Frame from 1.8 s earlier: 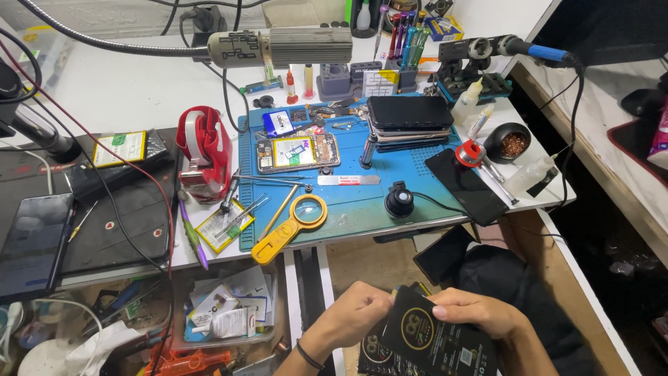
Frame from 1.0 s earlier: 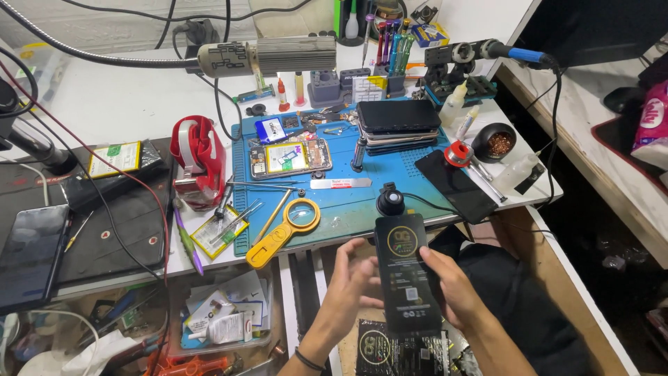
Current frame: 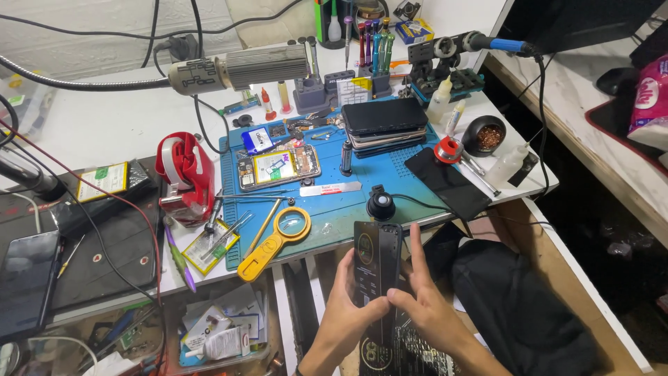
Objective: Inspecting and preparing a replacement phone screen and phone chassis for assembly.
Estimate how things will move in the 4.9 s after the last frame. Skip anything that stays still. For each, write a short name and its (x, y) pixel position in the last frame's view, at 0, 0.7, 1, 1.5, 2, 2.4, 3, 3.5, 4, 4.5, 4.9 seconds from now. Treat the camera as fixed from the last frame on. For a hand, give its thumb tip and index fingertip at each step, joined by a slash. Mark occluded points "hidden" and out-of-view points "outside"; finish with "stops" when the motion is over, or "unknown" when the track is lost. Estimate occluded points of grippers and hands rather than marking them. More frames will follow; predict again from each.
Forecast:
black screen protector sheet with gold logo: (367, 272) (357, 265) (368, 274) (376, 279) (358, 271) (315, 255) (316, 256) (321, 258) (364, 276) (375, 286) (351, 269)
dark blue smartphone: (386, 274) (375, 271) (376, 279) (379, 284) (372, 283) (333, 266) (334, 265) (339, 267) (381, 287) (386, 297) (369, 282)
left hand: (389, 295)/(356, 247) (383, 287)/(341, 246) (391, 298)/(353, 251) (363, 271)/(374, 268) (341, 260)/(354, 250) (294, 255)/(292, 246) (293, 256)/(294, 242) (300, 256)/(295, 249) (346, 266)/(337, 257) (358, 272)/(356, 257) (331, 261)/(342, 241)
right hand: (389, 288)/(415, 222) (388, 276)/(383, 233) (380, 278)/(367, 288) (396, 263)/(377, 282) (391, 272)/(395, 226) (368, 295)/(378, 320) (371, 296)/(355, 312) (372, 291)/(357, 313) (392, 268)/(382, 291) (407, 254)/(380, 266) (396, 264)/(369, 280)

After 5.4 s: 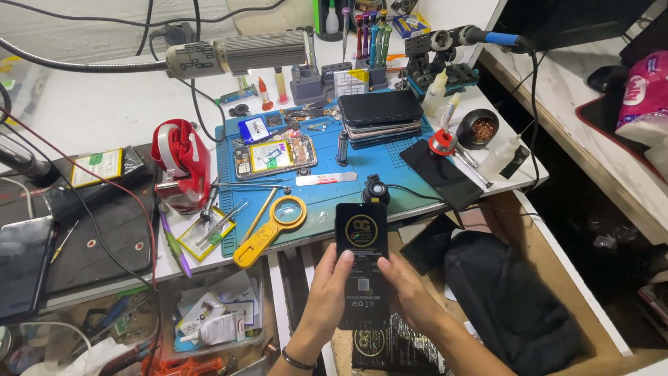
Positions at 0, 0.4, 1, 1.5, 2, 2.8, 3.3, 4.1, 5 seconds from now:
black screen protector sheet with gold logo: (362, 262) (385, 258) (430, 233) (416, 247) (393, 271) (393, 268) (397, 268) (393, 269) (387, 272)
dark blue smartphone: (365, 272) (373, 267) (409, 242) (394, 254) (374, 279) (372, 278) (373, 278) (371, 277) (366, 281)
left hand: (349, 251)/(344, 235) (347, 257)/(347, 236) (379, 289)/(367, 312) (365, 275)/(350, 305) (360, 269)/(345, 298) (358, 279)/(340, 287) (362, 273)/(359, 255) (356, 270)/(346, 256) (350, 259)/(335, 288)
right hand: (379, 259)/(360, 256) (398, 245)/(377, 248) (446, 230)/(405, 222) (432, 234)/(391, 233) (406, 254)/(378, 262) (406, 253)/(376, 256) (411, 252)/(381, 252) (410, 254)/(385, 249) (401, 255)/(372, 259)

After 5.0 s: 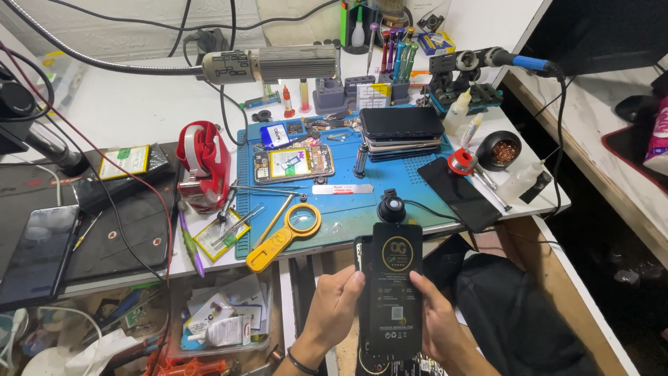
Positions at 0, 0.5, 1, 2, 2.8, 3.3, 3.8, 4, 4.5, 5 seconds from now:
black screen protector sheet with gold logo: (397, 288) (386, 299) (391, 271) (382, 279) (394, 287) (400, 288) (389, 305) (389, 301) (416, 303) (406, 281)
dark blue smartphone: (376, 296) (369, 309) (377, 277) (383, 282) (399, 287) (405, 288) (393, 305) (392, 301) (418, 303) (406, 281)
left hand: (361, 272)/(344, 299) (337, 262)/(328, 290) (397, 307)/(353, 241) (404, 310)/(352, 262) (412, 317)/(404, 278) (423, 330)/(384, 275) (413, 345)/(373, 281) (412, 346)/(373, 283) (449, 354)/(383, 277) (425, 329)/(374, 261)
right hand: (413, 272)/(382, 274) (400, 284)/(374, 288) (408, 267)/(391, 262) (405, 287)/(421, 236) (415, 276)/(403, 223) (413, 287)/(398, 225) (412, 295)/(393, 232) (410, 301)/(392, 234) (457, 309)/(430, 229) (438, 254)/(372, 257)

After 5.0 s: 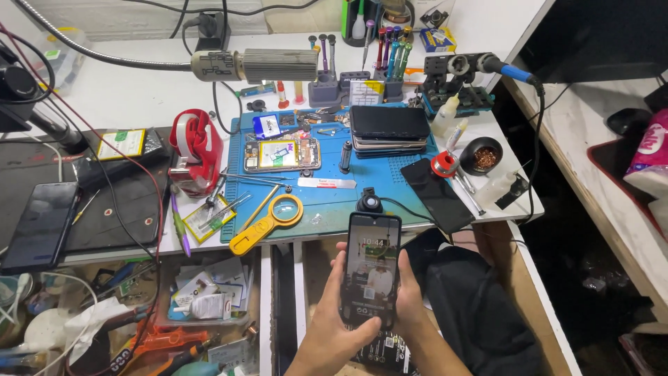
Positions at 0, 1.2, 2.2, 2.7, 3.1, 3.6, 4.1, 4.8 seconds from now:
black screen protector sheet with gold logo: (371, 272) (363, 281) (361, 281) (365, 274) (371, 270) (373, 270) (358, 273) (338, 263)
dark blue smartphone: (371, 272) (363, 281) (361, 281) (365, 274) (371, 270) (373, 270) (358, 273) (338, 263)
left hand: (381, 316)/(345, 251) (356, 284)/(350, 263) (366, 284)/(342, 254) (359, 292)/(333, 245) (365, 310)/(343, 246) (361, 309)/(350, 250) (334, 280)/(340, 252) (332, 292)/(317, 243)
right hand: (402, 249)/(343, 247) (391, 259)/(346, 268) (386, 259)/(343, 267) (393, 255)/(365, 257) (399, 252)/(365, 253) (400, 251)/(361, 250) (382, 252)/(344, 266) (361, 302)/(343, 246)

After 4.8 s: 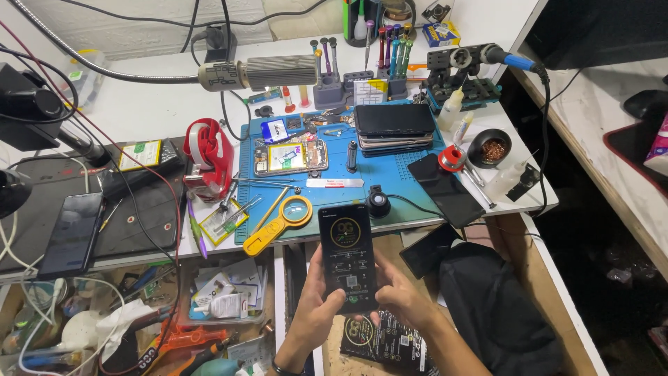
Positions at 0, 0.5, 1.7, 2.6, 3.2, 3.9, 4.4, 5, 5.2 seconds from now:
black screen protector sheet with gold logo: (349, 259) (349, 258) (340, 265) (337, 272) (341, 270) (329, 264) (351, 281) (352, 286) (352, 287)
dark blue smartphone: (349, 259) (349, 258) (340, 265) (337, 272) (341, 270) (332, 264) (354, 281) (354, 287) (354, 288)
left hand: (344, 288)/(328, 240) (356, 285)/(327, 238) (344, 281)/(323, 246) (335, 280)/(325, 264) (326, 276)/(329, 261) (348, 280)/(311, 241) (369, 301)/(353, 253) (367, 314)/(349, 251) (369, 315)/(352, 252)
right hand: (372, 297)/(354, 243) (360, 293)/(351, 248) (353, 296)/(342, 256) (348, 281)/(339, 267) (360, 269)/(341, 261) (350, 271)/(333, 254) (369, 283)/(360, 230) (372, 291)/(363, 235) (372, 290)/(364, 235)

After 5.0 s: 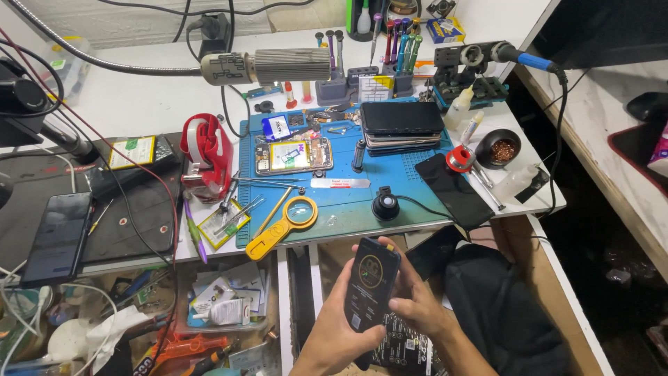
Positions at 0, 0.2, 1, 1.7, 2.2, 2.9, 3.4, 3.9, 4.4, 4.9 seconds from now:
black screen protector sheet with gold logo: (366, 295) (367, 295) (367, 293) (365, 294) (365, 295) (365, 292) (363, 300) (356, 279) (342, 282) (342, 275)
dark blue smartphone: (368, 296) (369, 296) (369, 294) (368, 295) (369, 296) (368, 295) (368, 301) (356, 279) (346, 279) (346, 271)
left hand: (385, 324)/(361, 256) (386, 326)/(363, 258) (385, 323)/(363, 254) (382, 324)/(361, 255) (383, 323)/(361, 259) (385, 315)/(372, 261) (374, 319)/(365, 268) (361, 282)/(330, 252) (350, 283)/(341, 250) (353, 280)/(310, 236)
right hand: (390, 301)/(377, 240) (390, 300)/(377, 240) (390, 299)/(379, 239) (387, 300)/(375, 238) (389, 298)/(376, 239) (377, 296)/(373, 234) (380, 286)/(374, 235) (374, 273)/(339, 271) (348, 299)/(340, 256) (354, 296)/(342, 257)

